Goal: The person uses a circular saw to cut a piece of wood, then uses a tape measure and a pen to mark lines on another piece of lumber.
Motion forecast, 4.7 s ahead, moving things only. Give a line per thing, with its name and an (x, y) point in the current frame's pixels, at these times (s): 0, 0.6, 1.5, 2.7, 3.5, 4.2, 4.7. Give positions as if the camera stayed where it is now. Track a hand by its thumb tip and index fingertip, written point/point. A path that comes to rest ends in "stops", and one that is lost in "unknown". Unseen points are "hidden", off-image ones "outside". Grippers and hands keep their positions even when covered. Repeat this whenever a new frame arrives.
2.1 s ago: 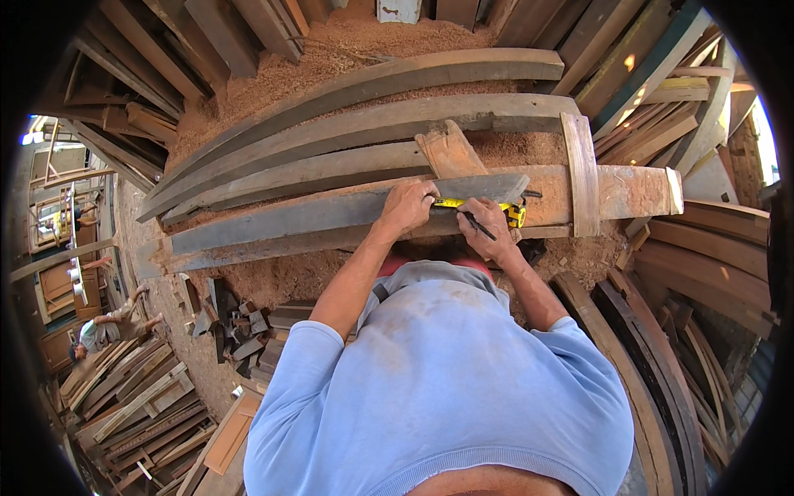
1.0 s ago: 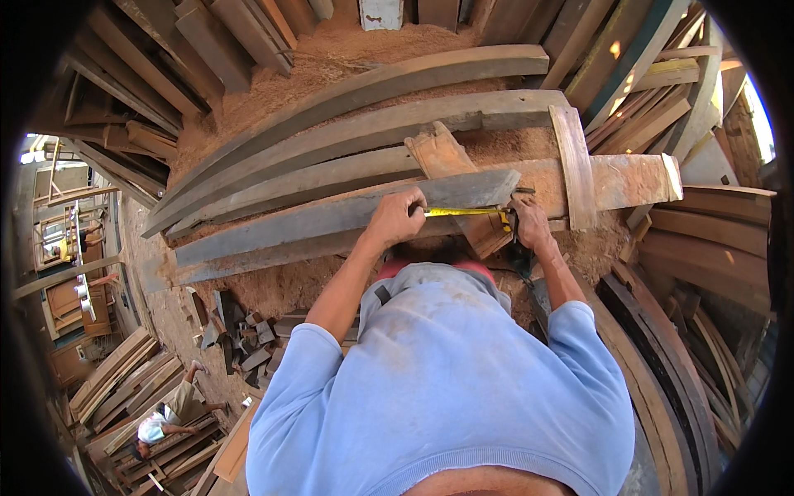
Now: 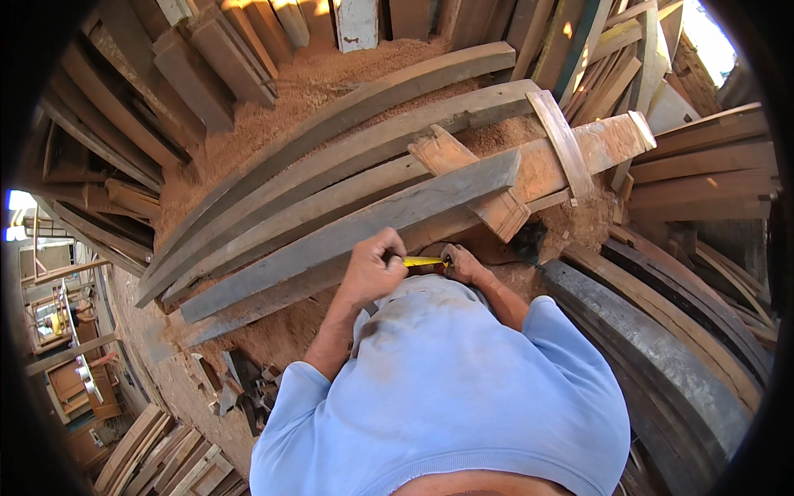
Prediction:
yellow and black tape measure: (448, 262) (451, 277) (496, 173) stops
black pen: (486, 255) (461, 266) hidden hidden hidden hidden hidden
left hand: (394, 261)/(396, 260) (277, 238)/(276, 230) (415, 225)/(430, 212) stops
right hand: (439, 272)/(442, 256) (448, 282)/(442, 270) (494, 168)/(498, 156) stops

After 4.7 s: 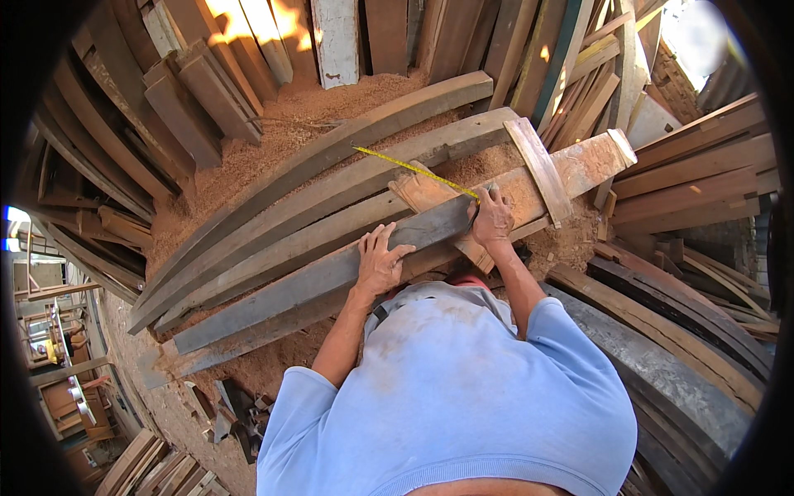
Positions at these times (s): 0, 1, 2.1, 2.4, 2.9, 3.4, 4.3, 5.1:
yellow and black tape measure: (474, 207) (475, 207) (474, 206) (474, 206) (474, 207) (474, 203) (445, 249) (394, 261)
left hand: (398, 261)/(412, 249) (399, 260)/(412, 249) (397, 260)/(412, 248) (397, 260)/(412, 247) (397, 260)/(412, 248) (397, 261)/(411, 249) (256, 299)/(266, 300) (247, 323)/(253, 324)
right hand: (474, 204)/(477, 190) (474, 204)/(478, 193) (473, 204)/(476, 191) (473, 204)/(477, 191) (474, 205)/(477, 191) (475, 200)/(478, 188) (440, 253)/(435, 243) (387, 270)/(382, 258)

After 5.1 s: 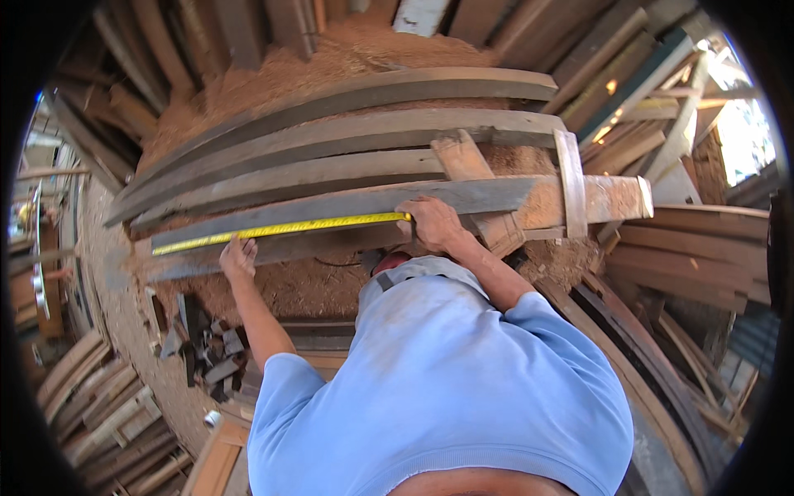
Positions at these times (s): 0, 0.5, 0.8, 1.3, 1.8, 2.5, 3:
yellow and black tape measure: (412, 218) (499, 210) (498, 212) (498, 211) (467, 252) (534, 236) (535, 247)
black pen: hidden (504, 229) (503, 229) (502, 228) (476, 256) (549, 226) hidden
dark grey wooden beam with angled end: (347, 208) (347, 208) (347, 208) (347, 208) (347, 208) (343, 212) (354, 245)
left hand: (234, 233)/(239, 237) (227, 227)/(230, 231) (226, 227)/(230, 233) (227, 226)/(231, 232) (227, 218)/(234, 222) (237, 202)/(213, 251) (234, 245)/(234, 266)
right hand: (408, 224)/(405, 211) (496, 218)/(495, 200) (494, 220)/(495, 200) (496, 217)/(493, 200) (462, 254)/(457, 244) (538, 216)/(535, 216) (545, 224)/(536, 229)

